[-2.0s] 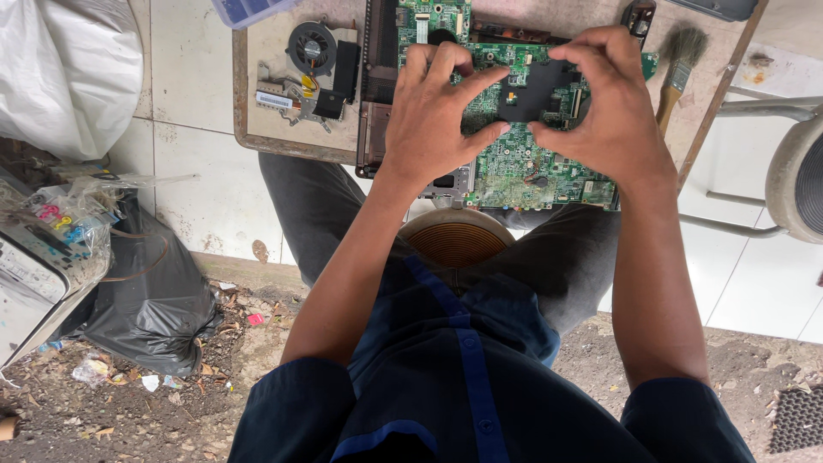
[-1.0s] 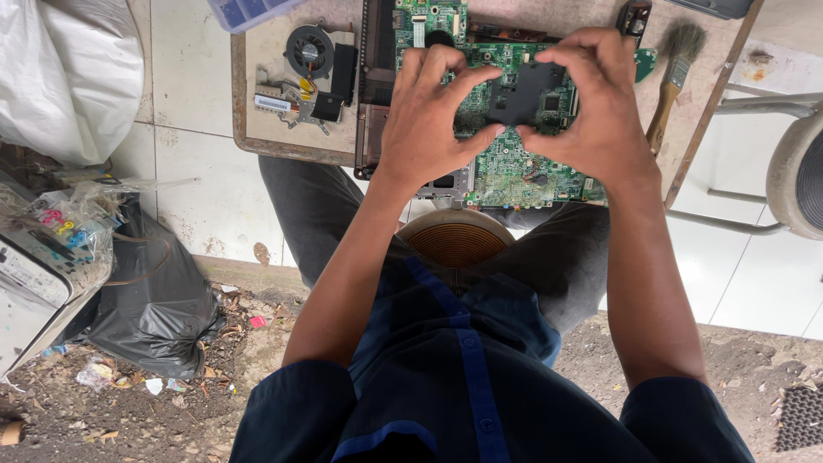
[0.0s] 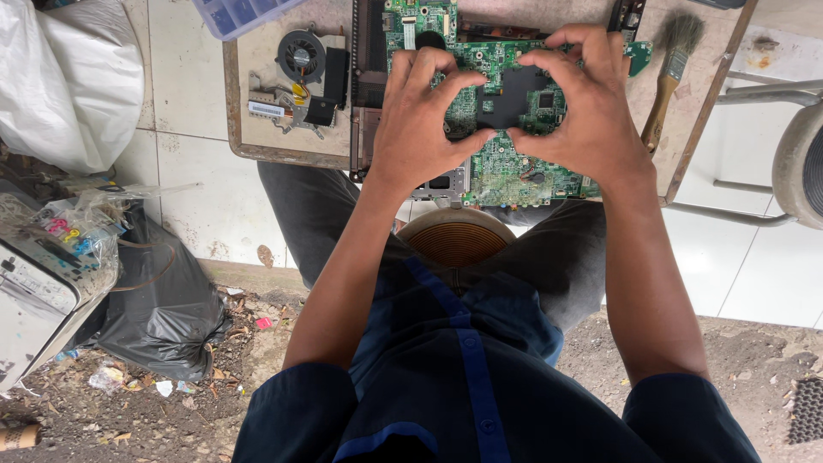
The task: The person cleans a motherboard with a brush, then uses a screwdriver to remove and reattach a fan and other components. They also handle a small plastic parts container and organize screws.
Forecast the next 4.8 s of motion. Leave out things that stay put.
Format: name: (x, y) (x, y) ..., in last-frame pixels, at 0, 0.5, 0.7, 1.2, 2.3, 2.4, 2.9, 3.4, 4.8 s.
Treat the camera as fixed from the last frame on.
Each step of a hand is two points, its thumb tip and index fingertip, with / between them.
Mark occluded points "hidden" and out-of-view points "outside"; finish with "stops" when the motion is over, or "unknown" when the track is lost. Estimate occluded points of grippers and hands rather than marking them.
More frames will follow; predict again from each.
black plastic insulating sheet: (508, 98) (517, 93) (521, 87) (524, 83) (525, 88) (529, 90) stops
left hand: (496, 129)/(480, 82) (496, 129)/(487, 73) (499, 125)/(489, 67) (502, 114)/(496, 66) (505, 116)/(497, 61) (505, 118)/(499, 66) (509, 127)/(501, 75) (503, 128)/(501, 83) (500, 110)/(501, 94)
right hand: (511, 127)/(521, 61) (518, 125)/(533, 52) (523, 118)/(538, 44) (529, 114)/(538, 41) (555, 67)/(556, 57) (562, 62)/(559, 54) (550, 59)/(550, 52) (546, 63)/(546, 56) (578, 48)/(583, 45)

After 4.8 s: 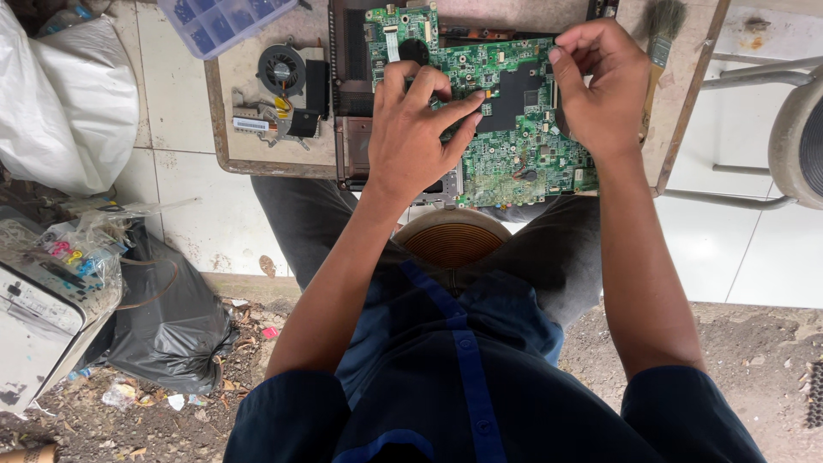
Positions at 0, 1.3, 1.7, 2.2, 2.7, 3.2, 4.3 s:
green laptop motherboard: (496, 132) (512, 132) (523, 133) (530, 137) (544, 138) (562, 143) (492, 152)
black plastic insulating sheet: (507, 98) (510, 99) (517, 94) (520, 96) (546, 95) (557, 112) (550, 131)
left hand: (480, 114)/(480, 98) (478, 140)/(499, 128) (484, 149)/(512, 122) (484, 146)/(512, 124) (482, 148)/(522, 105) (482, 150)/(522, 97) (522, 89)/(519, 72)
right hand: (554, 47)/(558, 44) (510, 79)/(545, 59) (511, 90)/(541, 69) (514, 91)/(552, 80) (554, 44)/(577, 66) (538, 69)/(552, 80) (614, 93)/(635, 86)

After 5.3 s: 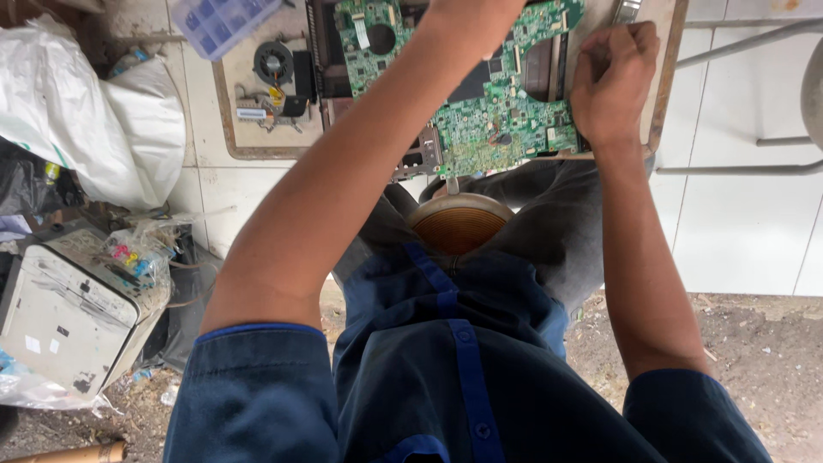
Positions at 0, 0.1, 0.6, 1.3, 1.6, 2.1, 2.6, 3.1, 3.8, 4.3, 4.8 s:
left hand: (480, 13)/(497, 14) (483, 29)/(495, 25) (484, 92)/(487, 54) (493, 78)/(498, 57) (488, 77)/(497, 62) (475, 31)/(488, 27) (496, 87)/(486, 84) (506, 74)/(503, 61) (493, 94)/(496, 58) (501, 78)/(498, 47) outside

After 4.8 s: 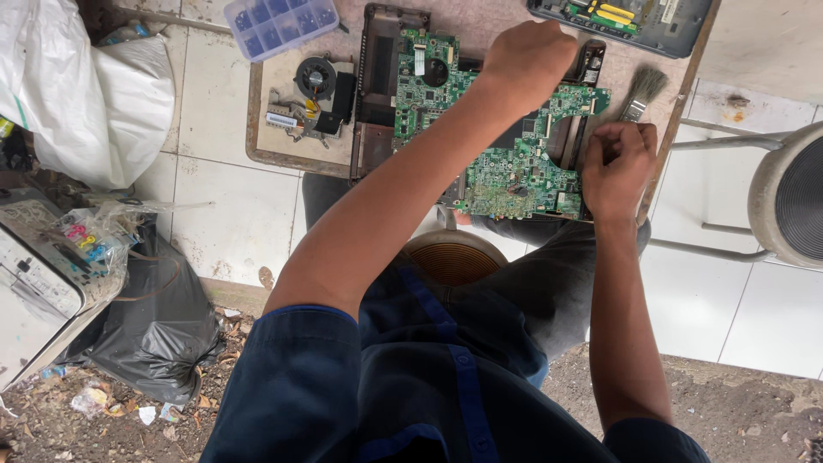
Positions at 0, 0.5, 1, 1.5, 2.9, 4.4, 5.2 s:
green laptop motherboard: (508, 150) (508, 150) (508, 150) (508, 150) (288, 8) (420, 175) (468, 156)
screwdriver with thick yellow and black handle: hidden hidden hidden hidden (524, 173) (467, 1) (465, 19)
left hand: (538, 74)/(549, 69) (515, 113)/(524, 111) (526, 110)/(524, 92) (517, 129)/(523, 113) (219, 39)/(187, 24) (361, 221)/(348, 222) (428, 213)/(437, 225)
right hand: (601, 140)/(597, 134) (601, 139)/(597, 132) (599, 139)/(594, 133) (599, 140)/(597, 137) (623, 145)/(623, 143) (512, 16)/outside (594, 81)/(597, 65)

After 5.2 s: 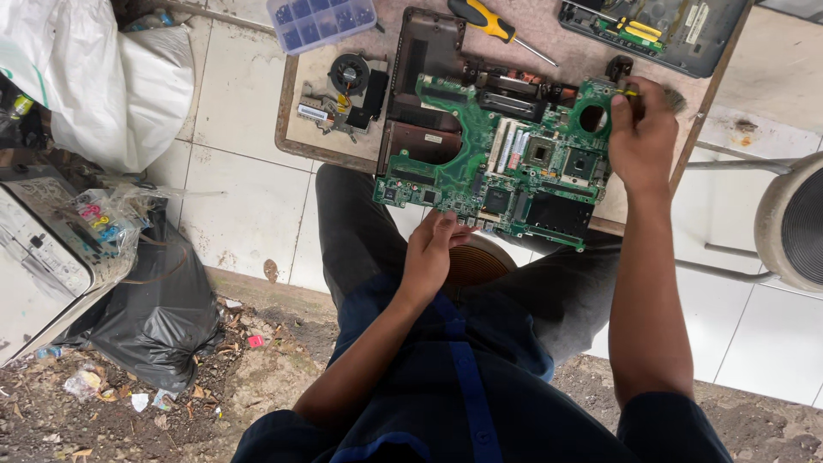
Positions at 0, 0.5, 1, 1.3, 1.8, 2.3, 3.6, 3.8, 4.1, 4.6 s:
green laptop motherboard: (495, 161) (489, 156) (478, 153) (484, 152) (495, 150) (532, 173) stops
cooling fan and heatsink assembly: (345, 95) (345, 95) (345, 95) (354, 86) (353, 84) (488, 105) (579, 116) (578, 121) (580, 130) (576, 136)
left hand: (450, 214)/(457, 227) (444, 215)/(448, 219) (411, 182)/(397, 215) (373, 103)/(333, 64) (378, 108)/(337, 42) (502, 150)/(484, 53) (533, 145)/(553, 98) (536, 148)/(555, 102) (539, 157)/(558, 115) (529, 156)/(553, 120)
right hand: (619, 96)/(623, 81) (612, 115)/(623, 89) (599, 124)/(608, 98) (600, 125)/(608, 101) (605, 128)/(610, 107) (615, 127)/(617, 111) (618, 96)/(629, 92) (617, 100)/(626, 95) (618, 113)/(625, 108) (614, 119)/(618, 115)

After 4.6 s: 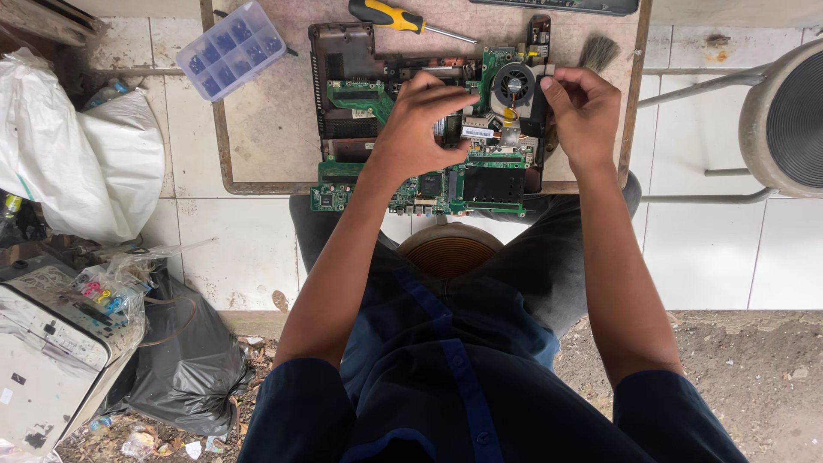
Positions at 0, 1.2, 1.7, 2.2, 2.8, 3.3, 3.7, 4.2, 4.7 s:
long thin yellow screwdriver: hidden hidden hidden hidden hidden hidden hidden (625, 47) (546, 73)
left hand: (468, 140)/(478, 99) (469, 136)/(470, 111) (468, 137)/(469, 114) (472, 129)/(473, 119) (470, 135)/(483, 126) (472, 134)/(486, 105) (470, 136)/(479, 92) (477, 130)/(466, 98) (482, 130)/(459, 62)
right hand: (545, 80)/(549, 75) (538, 90)/(543, 77) (537, 92)/(540, 81) (534, 93)/(540, 82) (533, 91)/(541, 83) (550, 15)/(567, 23) unknown

